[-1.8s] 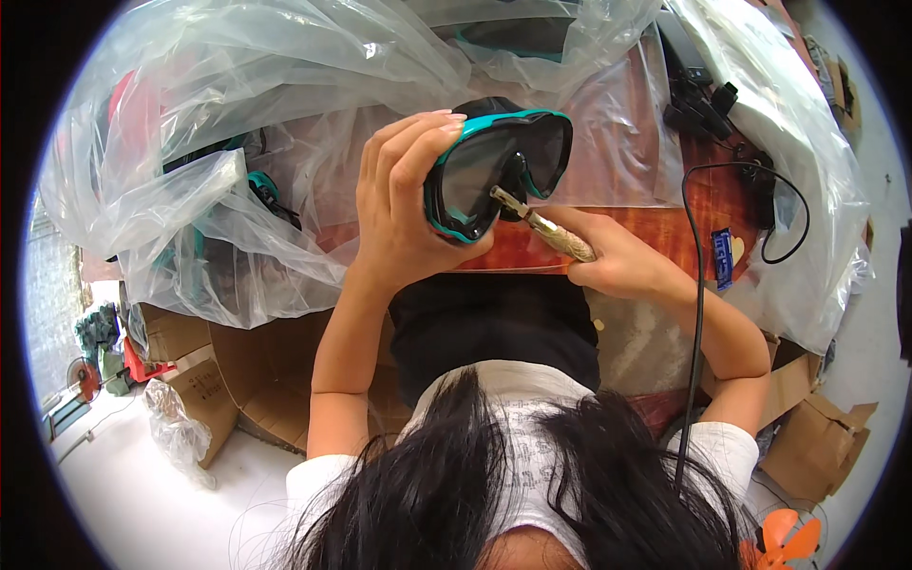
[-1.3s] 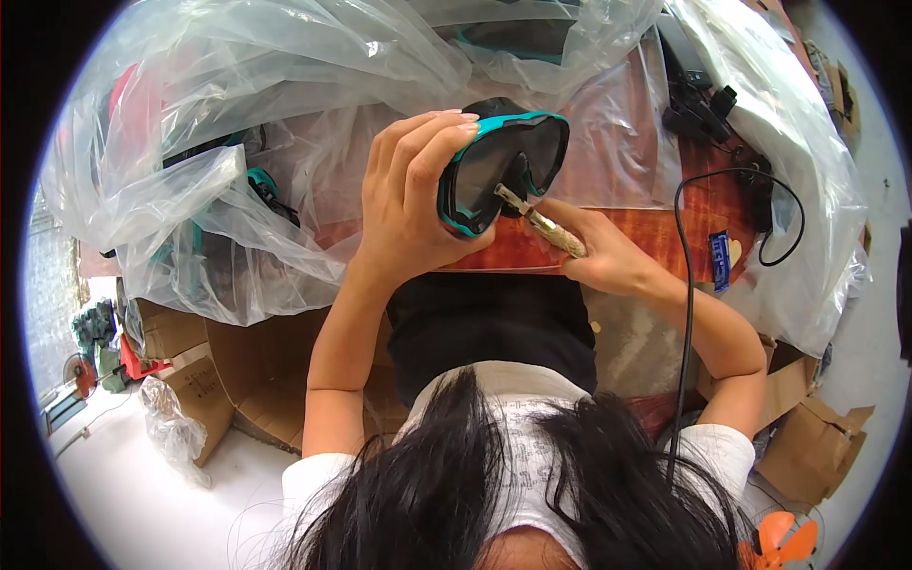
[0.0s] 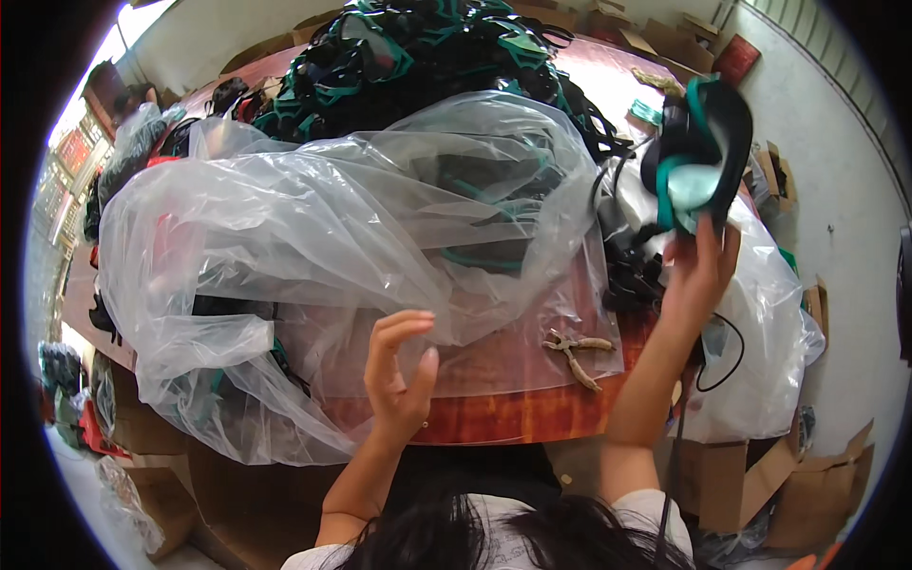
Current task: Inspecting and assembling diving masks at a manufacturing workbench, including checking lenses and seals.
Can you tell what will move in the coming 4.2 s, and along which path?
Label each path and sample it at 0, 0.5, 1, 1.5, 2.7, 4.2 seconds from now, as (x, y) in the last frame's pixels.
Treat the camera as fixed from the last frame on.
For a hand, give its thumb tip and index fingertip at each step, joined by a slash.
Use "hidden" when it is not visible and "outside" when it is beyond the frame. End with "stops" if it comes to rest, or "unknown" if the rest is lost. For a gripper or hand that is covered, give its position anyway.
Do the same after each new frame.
teal and black diving mask: (695, 154) (501, 10) hidden hidden hidden hidden
teal and black diving mask: hidden hidden hidden hidden (330, 325) (498, 402)
large clear plastic bag: (292, 271) (292, 271) (292, 271) (283, 304) (260, 320) (260, 320)
left hand: (433, 356)/(427, 327) (389, 417)/(396, 394) (396, 414)/(403, 392) (369, 403)/(336, 377) (305, 408)/(265, 386) (462, 417)/(461, 409)
right hand: (704, 212)/(707, 216) (497, 26)/(503, 13) (498, 63)/(493, 39) (385, 359)/(344, 352) (365, 336)/(343, 291) (552, 407)/(561, 354)

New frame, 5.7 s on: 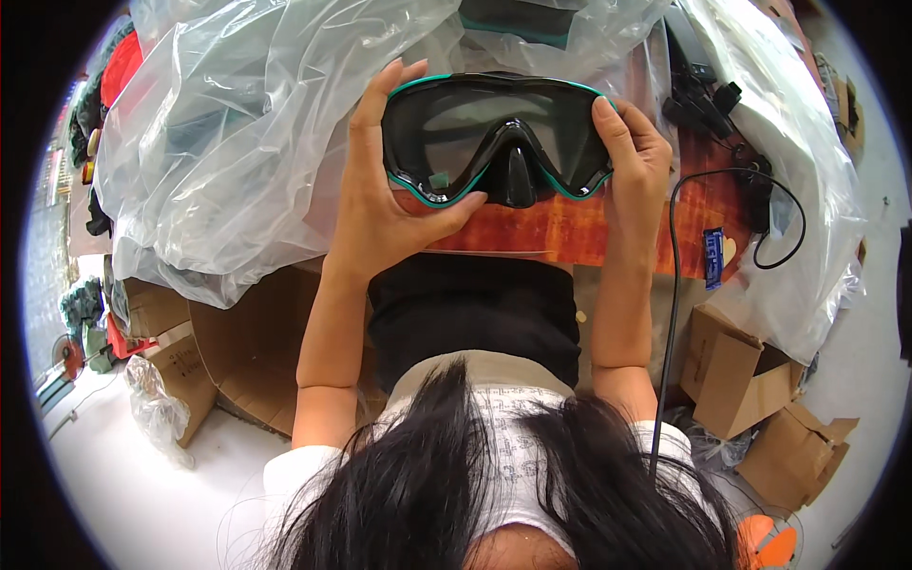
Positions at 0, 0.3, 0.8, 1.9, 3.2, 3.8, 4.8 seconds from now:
teal and black diving mask: hidden hidden hidden hidden hidden (234, 137) (555, 126)
large clear plastic bag: (249, 150) (249, 150) (249, 150) (249, 150) (230, 146) (235, 120) (247, 129)
left hand: (472, 193)/(401, 65) (474, 191)/(410, 67) (468, 193)/(409, 77) (497, 149)/(498, 80) (128, 233)/(97, 213) (142, 167)/(116, 109) (505, 156)/(494, 60)
right hand: (601, 102)/(586, 98) (592, 108)/(576, 108) (586, 115)/(570, 116) (837, 100)/(824, 102) (270, 151)/(264, 149) (215, 209)/(195, 194) (674, 105)/(648, 64)

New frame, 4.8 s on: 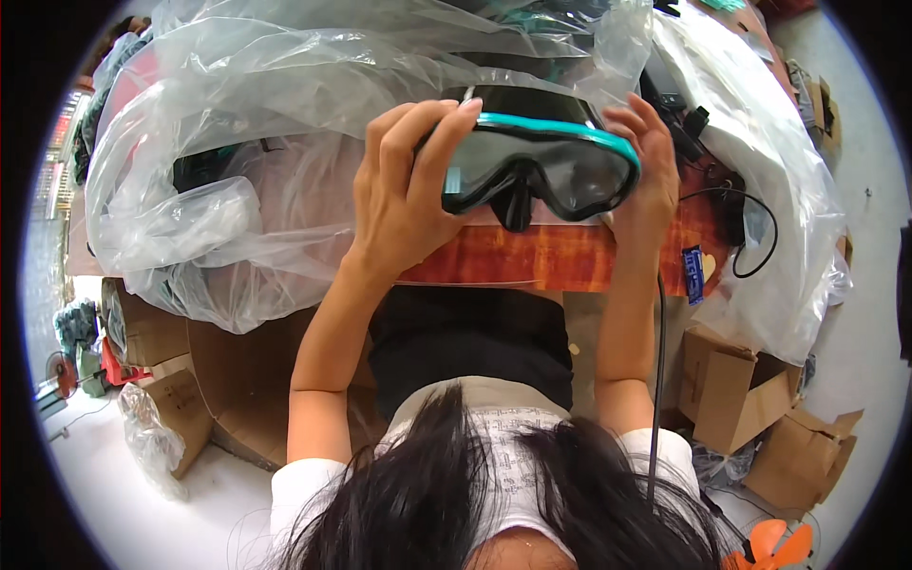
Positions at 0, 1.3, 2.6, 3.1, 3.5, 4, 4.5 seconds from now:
pliers with worn yellowish handles: (613, 182) (613, 182) (613, 182) (616, 179) (534, 241) (530, 249) (530, 253)
teal and black diving mask: (534, 164) (483, 179) (480, 183) (470, 182) (482, 181) (496, 193) (498, 200)
left hand: (492, 193)/(480, 110) (488, 242)/(388, 116) (488, 244)/(392, 122) (483, 240)/(392, 123) (494, 237)/(433, 115) (503, 239)/(478, 145) (487, 233)/(493, 149)
right hand: (639, 135)/(615, 100) (574, 158)/(562, 143) (581, 165)/(568, 160) (611, 197)/(622, 188) (569, 296)/(518, 262) (565, 299)/(516, 277) (558, 285)/(550, 291)

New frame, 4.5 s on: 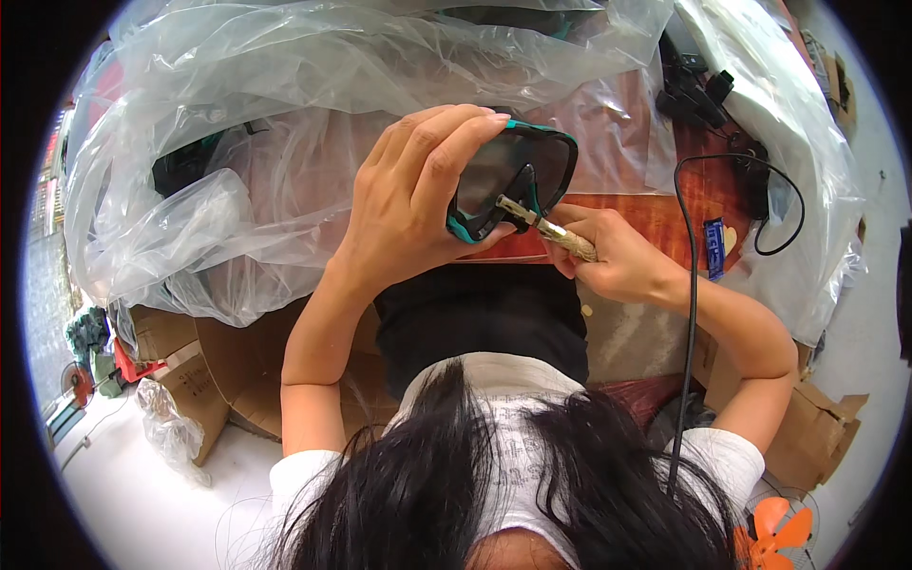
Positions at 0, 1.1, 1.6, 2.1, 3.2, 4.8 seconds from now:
pliers with worn yellowish handles: (546, 228) (625, 123) (613, 134) stops
teal and black diving mask: (510, 175) (455, 149) (523, 174) (601, 138) hidden hidden
large clear plastic bag: (249, 162) (249, 162) (249, 162) (249, 162) (249, 162) (192, 182)
left hand: (498, 209)/(503, 118) (469, 207)/(351, 90) (510, 233)/(456, 122) (579, 201)/outside (292, 190)/(271, 154) (90, 145)/(143, 40)
right hand: (577, 263)/(568, 269) (614, 149)/(635, 135) (615, 190)/(624, 143) (709, 176)/(696, 152) unknown

